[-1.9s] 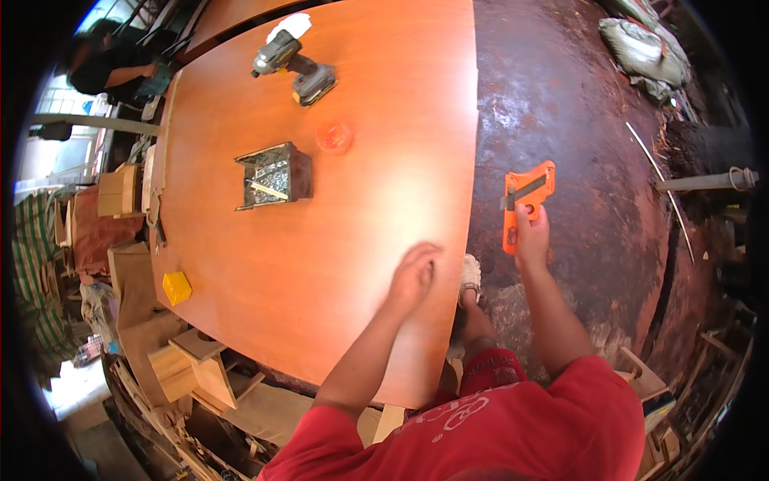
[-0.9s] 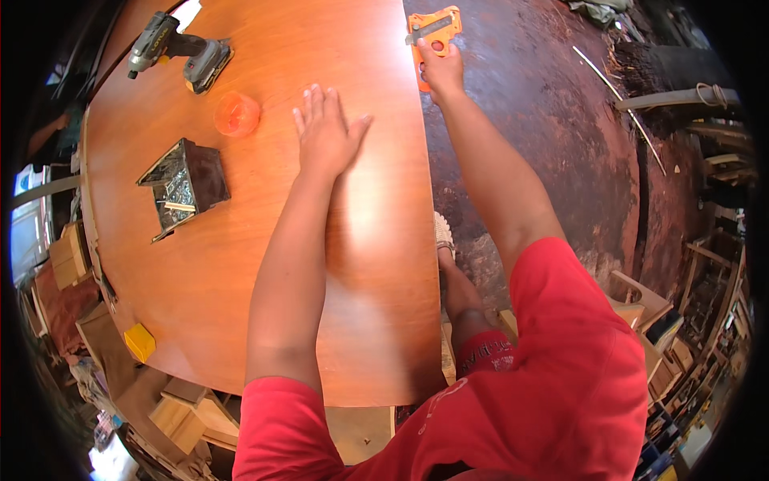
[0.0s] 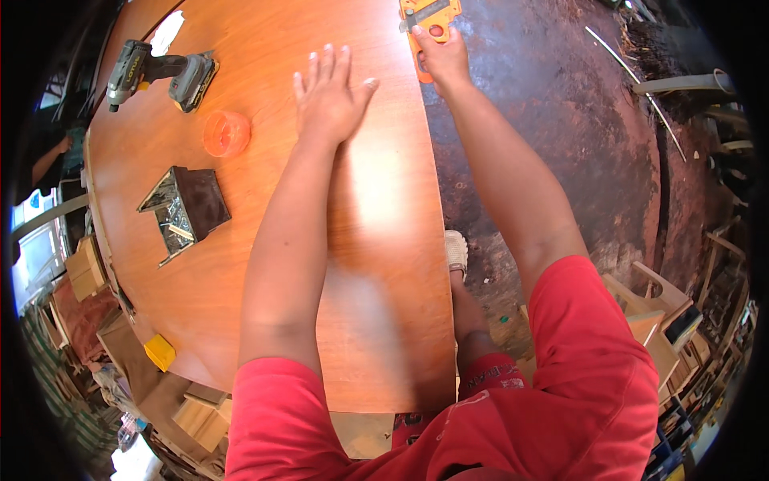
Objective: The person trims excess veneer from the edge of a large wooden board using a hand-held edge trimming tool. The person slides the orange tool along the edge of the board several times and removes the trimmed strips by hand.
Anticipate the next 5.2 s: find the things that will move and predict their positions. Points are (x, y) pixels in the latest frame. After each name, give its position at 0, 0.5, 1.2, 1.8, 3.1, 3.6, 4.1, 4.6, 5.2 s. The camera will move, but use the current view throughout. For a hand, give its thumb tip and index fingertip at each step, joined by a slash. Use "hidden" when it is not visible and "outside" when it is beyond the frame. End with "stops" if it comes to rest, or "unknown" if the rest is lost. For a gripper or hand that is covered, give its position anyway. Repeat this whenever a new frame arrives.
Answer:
orange edge trimming tool: (428, 18) (434, 31) (439, 48) (448, 79) (462, 158) (467, 183) (471, 218) (475, 252) (476, 264)
curled veneer shaving: hidden hidden hidden hidden hidden hidden hidden (457, 292) (425, 341)
right hand: (413, 27)/(427, 30) (418, 37)/(435, 41) (424, 55)/(441, 60) (433, 90)/(449, 93) (449, 172)/(463, 172) (453, 198)/(467, 198) (454, 234)/(469, 231) (461, 267)/(474, 261) (462, 279)/(474, 273)

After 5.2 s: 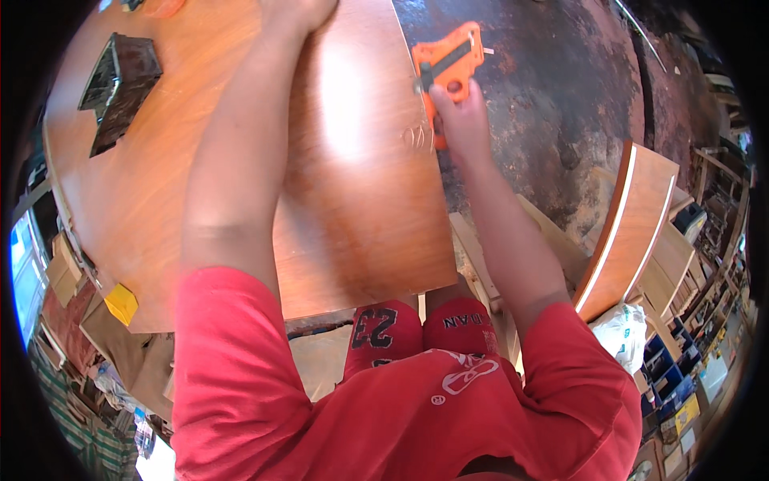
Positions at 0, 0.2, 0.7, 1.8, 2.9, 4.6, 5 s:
orange edge trimming tool: (446, 67) (428, 16) (437, 49) (439, 57) (436, 65) (458, 174) (464, 205)
left hand: outside (341, 15)/outside (339, 24)/outside unknown
right hand: (432, 85)/(446, 82) (415, 19)/(428, 22) (424, 65)/(435, 59) (427, 72)/(437, 66) (424, 83)/(435, 74) (447, 194)/(458, 179) (452, 226)/(462, 210)

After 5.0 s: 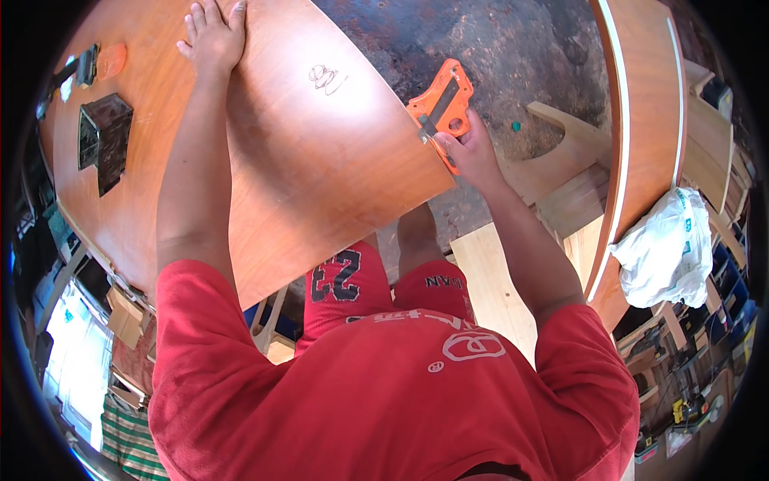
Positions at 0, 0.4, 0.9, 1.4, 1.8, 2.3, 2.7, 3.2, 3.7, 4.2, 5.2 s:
orange edge trimming tool: (442, 106) (450, 121) (461, 136) (463, 139) (474, 160) (511, 151) (524, 122) (536, 109) (429, 84) (430, 83) (437, 90)
right hand: (436, 131)/(444, 112) (446, 146)/(453, 126) (457, 159)/(463, 136) (458, 163)/(465, 140) (468, 183)/(472, 164) (503, 170)/(512, 169) (508, 139)/(521, 136) (521, 123)/(524, 117) (436, 108)/(440, 99) (422, 109)/(432, 95) (429, 115)/(441, 105)

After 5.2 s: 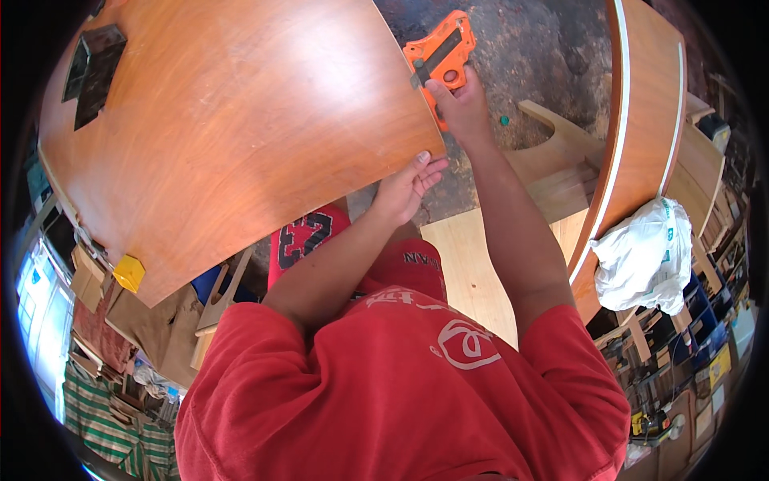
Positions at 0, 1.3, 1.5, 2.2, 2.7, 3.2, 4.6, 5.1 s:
orange edge trimming tool: (440, 58) (439, 61) (443, 70) (445, 74) (452, 96) (456, 103) (467, 120) (469, 125)
right hand: (427, 80)/(441, 73) (429, 82)/(442, 77) (433, 90)/(449, 86) (435, 97)/(447, 87) (442, 119)/(452, 104) (445, 127)/(456, 113) (456, 139)/(468, 135) (455, 145)/(468, 141)

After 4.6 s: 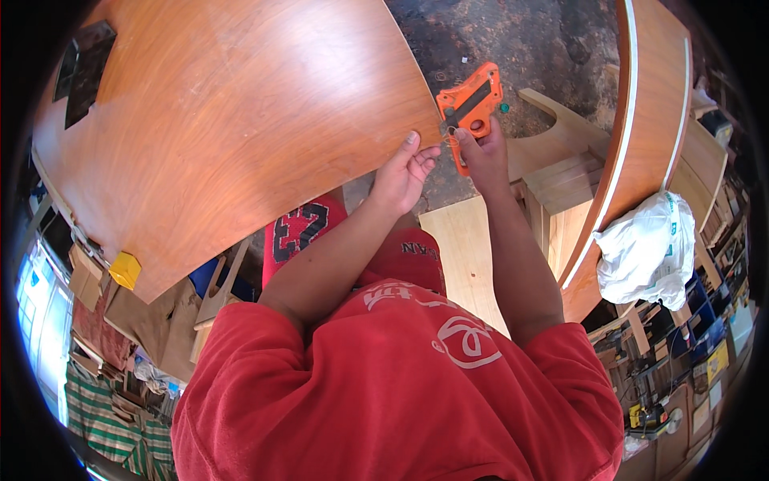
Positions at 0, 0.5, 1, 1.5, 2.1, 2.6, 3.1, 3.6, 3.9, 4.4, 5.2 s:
orange edge trimming tool: (470, 106) (471, 111) (473, 115) (480, 148) (489, 156) (481, 169) (468, 135) (496, 119) (460, 27) outside outside
left hand: (411, 131)/(421, 127) (409, 131)/(422, 128) (408, 132)/(421, 128) (408, 133)/(420, 128) (447, 117)/(442, 97) (385, 26)/(368, 16) (427, 108)/(406, 85) (403, 30)/(395, 11) outside (386, 188)/(396, 170) (377, 138)/(383, 124)
right hand: (458, 126)/(470, 121) (457, 131)/(470, 128) (458, 133)/(473, 133) (462, 158)/(473, 158) (475, 166)/(484, 172) (467, 177)/(475, 178) (453, 141)/(456, 148) (479, 126)/(488, 123) (452, 48)/(469, 32) outside (413, 11)/(425, 7)

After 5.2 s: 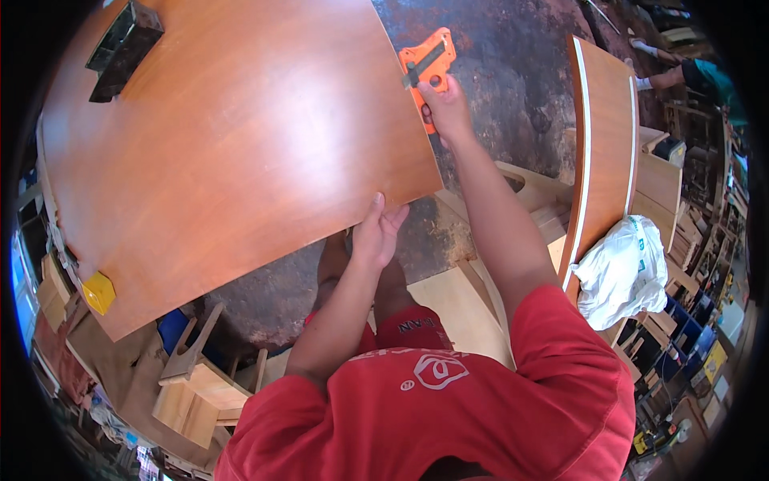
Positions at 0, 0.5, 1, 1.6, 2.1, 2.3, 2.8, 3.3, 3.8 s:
orange edge trimming tool: (427, 67) (438, 95) (425, 58) (436, 79) (441, 93) (449, 114) (436, 91) (452, 135) (452, 136)
right hand: (417, 83)/(426, 80) (429, 109)/(435, 105) (415, 73)/(424, 70) (427, 96)/(435, 93) (432, 109)/(440, 107) (439, 128)/(445, 126) (429, 105)/(435, 102) (443, 151)/(449, 145) (444, 155)/(450, 145)

